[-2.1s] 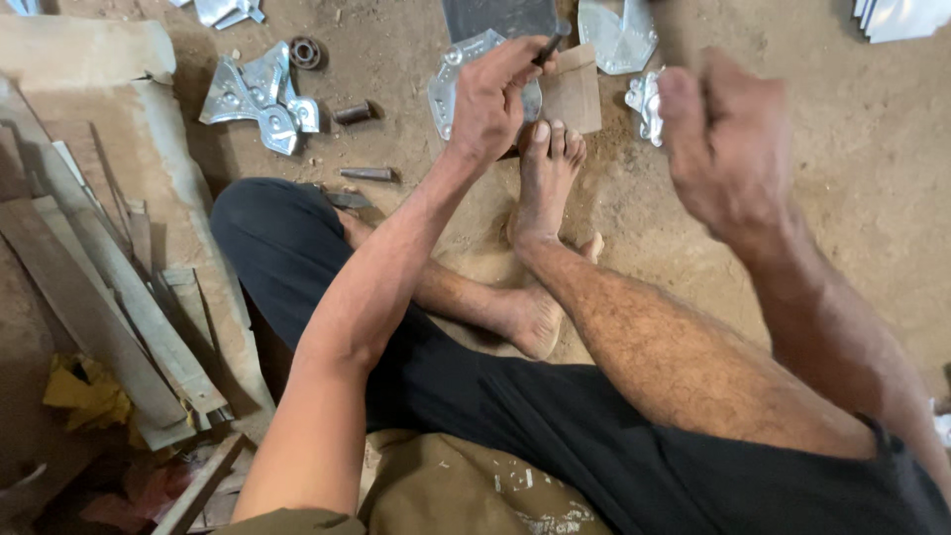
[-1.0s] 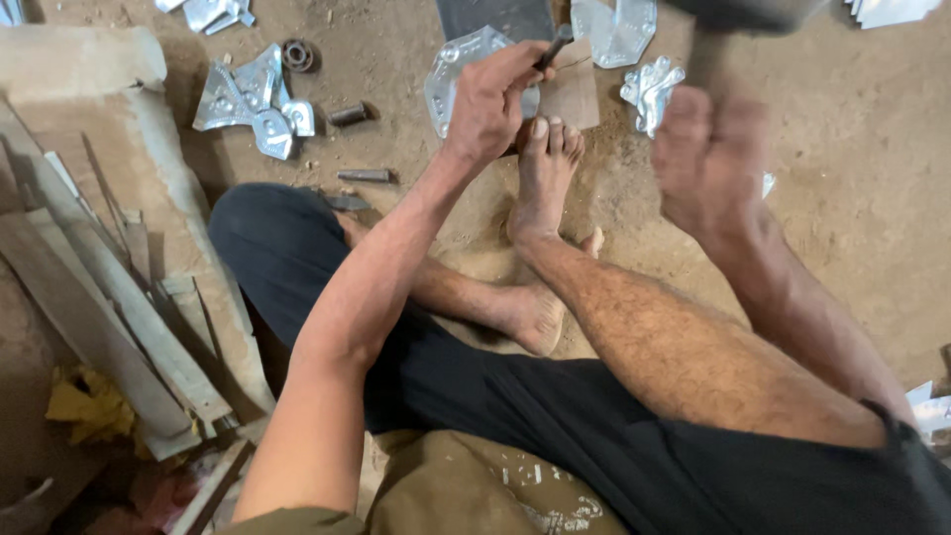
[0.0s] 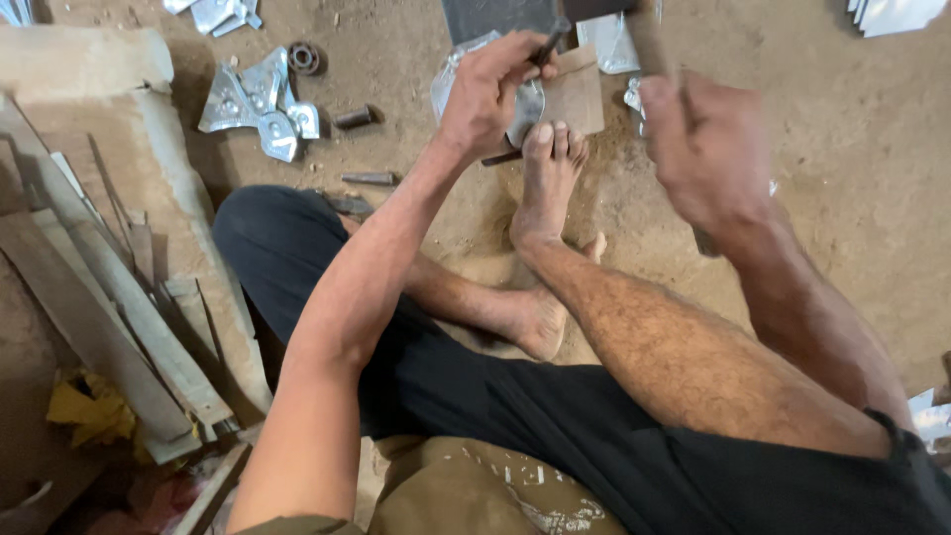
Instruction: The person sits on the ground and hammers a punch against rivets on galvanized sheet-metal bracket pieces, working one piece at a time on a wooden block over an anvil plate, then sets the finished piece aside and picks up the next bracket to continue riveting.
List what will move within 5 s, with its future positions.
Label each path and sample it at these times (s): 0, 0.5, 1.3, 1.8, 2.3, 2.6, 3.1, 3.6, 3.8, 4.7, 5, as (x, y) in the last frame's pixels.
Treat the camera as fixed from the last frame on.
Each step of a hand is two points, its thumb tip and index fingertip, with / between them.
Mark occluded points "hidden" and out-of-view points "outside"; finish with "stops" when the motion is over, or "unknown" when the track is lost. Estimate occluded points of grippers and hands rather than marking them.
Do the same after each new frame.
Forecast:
wooden-handled hammer: (648, 42) (682, 49) (607, 221) (607, 221) (635, 196) (688, 114) (643, 63) (640, 63) (661, 59) (717, 80) (649, 77)
dark steel punch: (548, 46) (546, 48) (489, 11) (467, 12) (544, 53) (553, 55) (558, 57) (560, 67) (569, 62) (570, 73) (564, 79)
V-shaped galvanized bracket: (523, 104) (523, 104) (514, 87) (538, 102) stops
left hand: (522, 67)/(544, 51) (526, 69)/(546, 61) (510, 103)/(484, 29) (494, 29)/(471, 1) (529, 69)/(552, 54) (529, 73)/(550, 52) (523, 75)/(549, 63) (533, 78)/(553, 63) (537, 82)/(558, 69) (535, 87)/(562, 68) (540, 90)/(558, 77)
right hand: (663, 84)/(657, 135) (672, 94)/(659, 150) (590, 91)/(596, 62) (626, 123)/(630, 133) (634, 215)/(646, 229) (697, 158)/(690, 164) (652, 104)/(665, 128) (654, 101)/(673, 146) (658, 98)/(665, 134) (677, 114)/(678, 152) (660, 119)/(667, 154)

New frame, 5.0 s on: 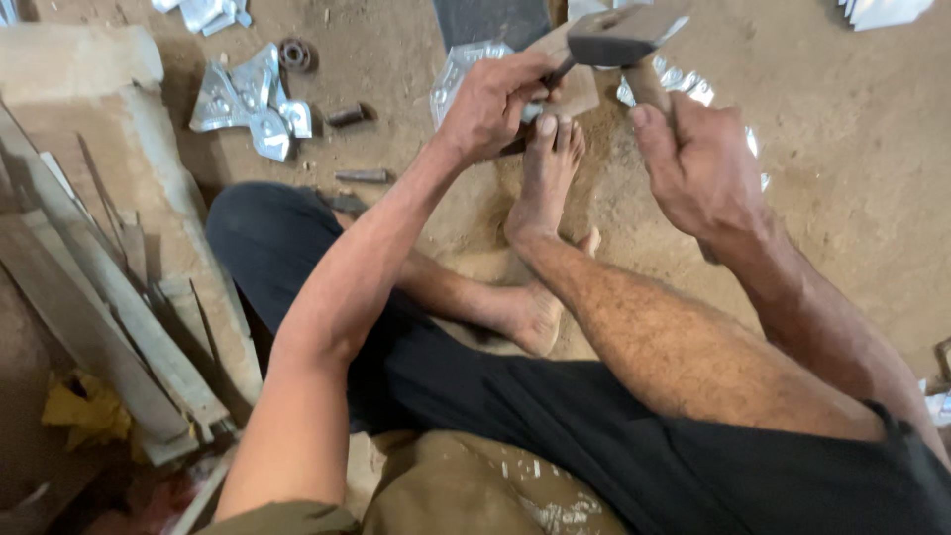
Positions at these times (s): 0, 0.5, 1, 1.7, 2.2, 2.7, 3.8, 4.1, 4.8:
wooden-handled hammer: (640, 71) (654, 58) (661, 62) (688, 159) (690, 153) (653, 142) (708, 62) (636, 78) (678, 147)
dark steel punch: (557, 74) (556, 56) (558, 71) (479, 14) (508, 39) (542, 66) (546, 69) (543, 74) (498, 45)
V-shaped galvanized bracket: (461, 71) (461, 71) (461, 71) (507, 82) (542, 48) (542, 48) (542, 48) (542, 48) (521, 100)
left hand: (533, 86)/(551, 72) (526, 74)/(549, 63) (521, 86)/(554, 69) (496, 103)/(463, 50) (512, 1)/outside (525, 84)/(547, 68) (518, 81)/(549, 62) (515, 82)/(546, 65) (505, 107)/(489, 68)
right hand: (652, 113)/(660, 148) (680, 93)/(661, 143) (662, 109)/(652, 155) (678, 196)/(654, 229) (676, 190)/(653, 226) (647, 176)/(641, 216) (701, 109)/(681, 157) (632, 128)/(637, 161) (665, 188)/(645, 228)

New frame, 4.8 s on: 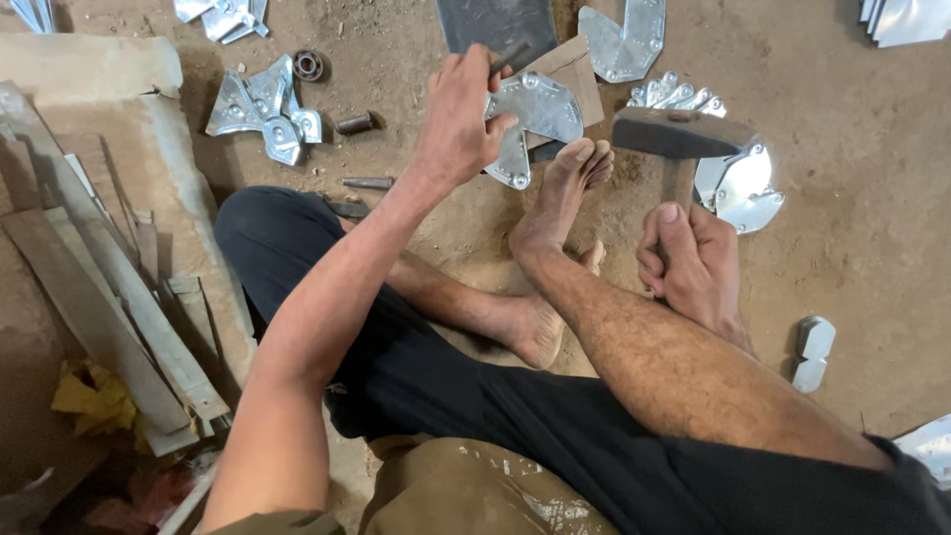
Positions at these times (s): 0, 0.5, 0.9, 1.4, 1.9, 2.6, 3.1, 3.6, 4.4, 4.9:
wooden-handled hammer: (681, 163) (663, 158) (743, 130) (642, 97) (652, 96) (711, 155) (690, 155) (636, 151) (722, 101) (601, 78)
dark steel punch: (507, 58) (546, 69) (551, 83) (551, 83) (548, 73) (548, 42) (476, 24) (522, 78) stops
left hand: (513, 119)/(497, 81) (531, 79)/(548, 72) (520, 94)/(549, 86) (520, 92)/(551, 75) (518, 84)/(548, 70) (493, 105)/(519, 64) (490, 29)/(490, 14) (507, 91)/(523, 85) (508, 87)/(528, 79) (494, 88)/(522, 69)
right hand: (669, 204)/(648, 244) (653, 197)/(646, 236) (741, 162)/(697, 204) (663, 128)/(648, 175) (644, 142)/(644, 184) (698, 195)/(669, 236) (681, 195)/(659, 238) (637, 186)/(633, 228) (680, 142)/(665, 177) (613, 127)/(629, 158)

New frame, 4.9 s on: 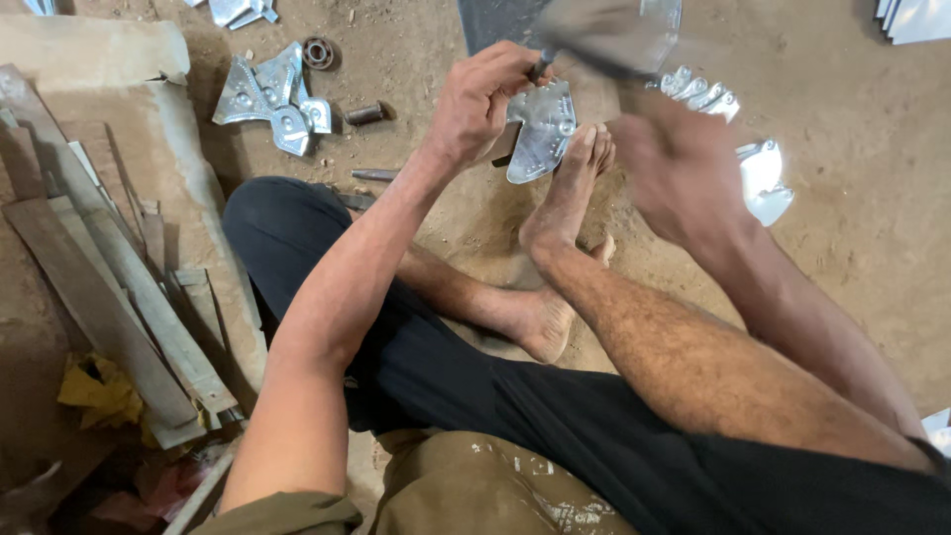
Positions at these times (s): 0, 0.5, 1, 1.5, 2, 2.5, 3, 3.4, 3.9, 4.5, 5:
wooden-handled hammer: (621, 71) (630, 239) (630, 239) (630, 239) (630, 239) (630, 239) (630, 239) (630, 239) (630, 239) (663, 223) (648, 37)
dark steel punch: (539, 67) (455, 28) (433, 36) (469, 80) (460, 59) (482, 64) (513, 24) (509, 42) (488, 45) (551, 47) (560, 62)
V-shaped galvanized bracket: (542, 122) (542, 122) (619, 36) (641, 32) stops
V-shaped galvanized bracket: (762, 181) (762, 181) (762, 181) (762, 181) (743, 191) (786, 160) (548, 108) (540, 100) (537, 91) stops
left hand: (507, 80)/(538, 61) (481, 54)/(456, 29) (494, 99)/(463, 32) (487, 154)/(469, 65) (478, 143)/(466, 45) (501, 146)/(488, 50) (530, 127)/(493, 44) (522, 121)/(492, 70) (515, 59)/(493, 41) (538, 66)/(561, 46) (540, 71)/(561, 47)
right hand: (632, 122)/(646, 154) (646, 213)/(663, 196) (653, 11)/(655, 7) (766, 55)/(774, 56) (733, 174)/(792, 155) (794, 183)/(794, 177) (546, 77)/(557, 34) (577, 99)/(597, 51) (629, 128)/(642, 110) (668, 255)/(676, 249) (658, 116)/(687, 142)

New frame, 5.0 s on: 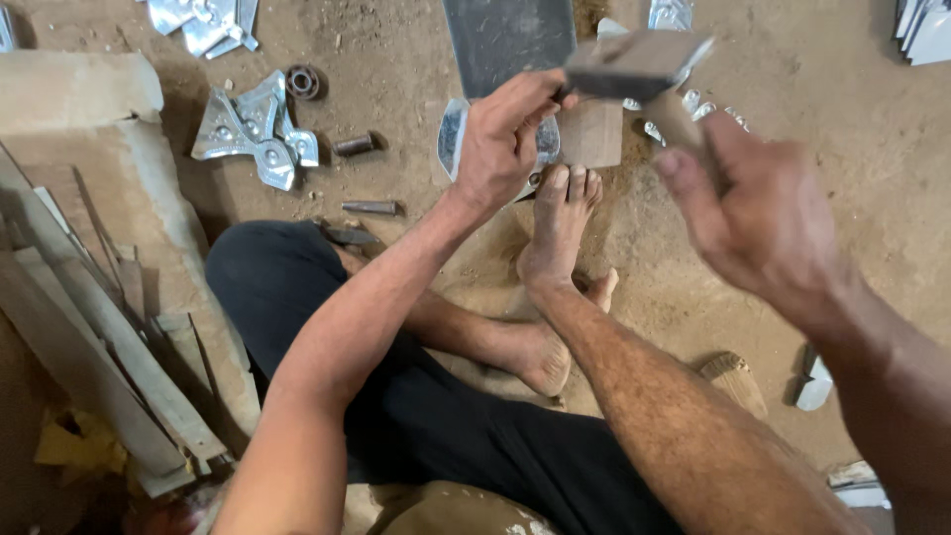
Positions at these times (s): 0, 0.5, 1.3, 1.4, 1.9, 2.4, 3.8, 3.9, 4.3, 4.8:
wooden-handled hammer: (663, 101) (756, 125) (706, 101) (723, 90) (742, 106) (767, 132) (794, 143) (670, 124) (686, 230) (720, 230)
dark steel punch: (562, 94) (573, 87) (578, 96) (578, 98) (581, 104) (586, 111) (573, 98) (566, 108) (492, 53) (464, 60)
left hand: (541, 101)/(564, 78) (550, 102)/(572, 80) (543, 112)/(571, 88) (546, 111)/(572, 88) (543, 118)/(573, 94) (541, 125)/(575, 104) (550, 113)/(575, 96) (546, 119)/(572, 97) (521, 92)/(503, 56) (514, 98)/(475, 83)
right hand: (668, 161)/(698, 186) (723, 167)/(721, 194) (704, 168)/(711, 203) (703, 160)/(714, 179) (717, 163)/(726, 179) (719, 177)/(720, 209) (852, 172)/(757, 199) (670, 188)/(674, 218) (668, 268)/(650, 303) (693, 268)/(664, 292)

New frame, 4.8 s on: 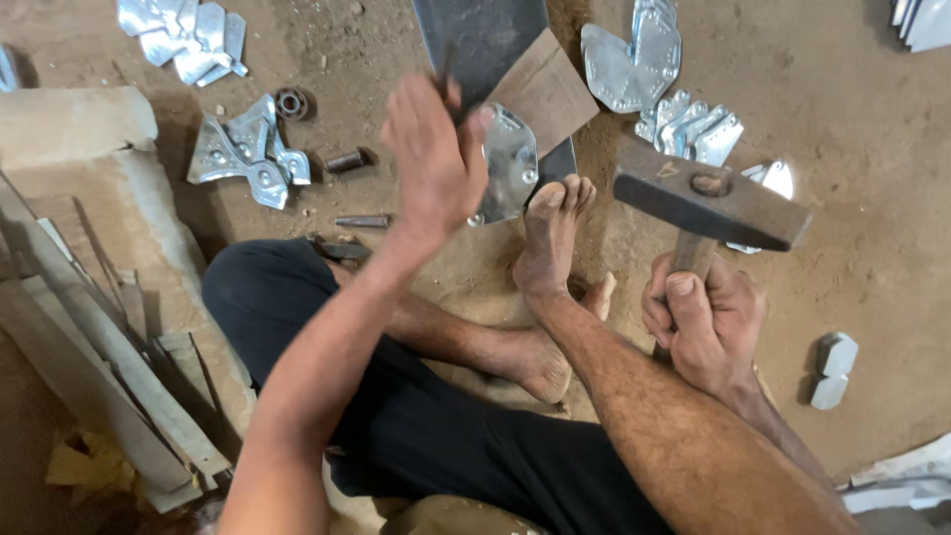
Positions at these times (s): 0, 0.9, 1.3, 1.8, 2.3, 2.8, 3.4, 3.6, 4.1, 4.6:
wooden-handled hammer: (698, 235) (644, 165) (717, 175) (718, 191) (716, 195) (681, 193) (669, 207) (755, 215) (645, 179) (644, 206)
dark steel punch: (446, 74) (556, 135) (566, 134) (566, 140) (567, 145) (569, 151) (552, 126) (555, 134) (558, 151) (488, 50)
V-shaped galvanized bracket: (505, 160) (499, 186) stops
left hand: (498, 108)/(458, 96) (516, 142)/(556, 118) (515, 148)/(558, 120) (524, 148)/(560, 128) (519, 154)/(558, 134) (520, 157)/(557, 137) (520, 137)/(548, 121) (521, 144)/(553, 125) (525, 152)/(558, 133) (499, 64)/(502, 33)
right hand: (683, 272)/(657, 296) (666, 230)/(682, 252) (690, 214)/(682, 236) (686, 226)/(692, 230) (686, 239)/(686, 238) (684, 230)/(685, 271) (680, 272)/(676, 297) (750, 236)/(715, 239) (654, 237)/(652, 257) (639, 237)/(661, 248)

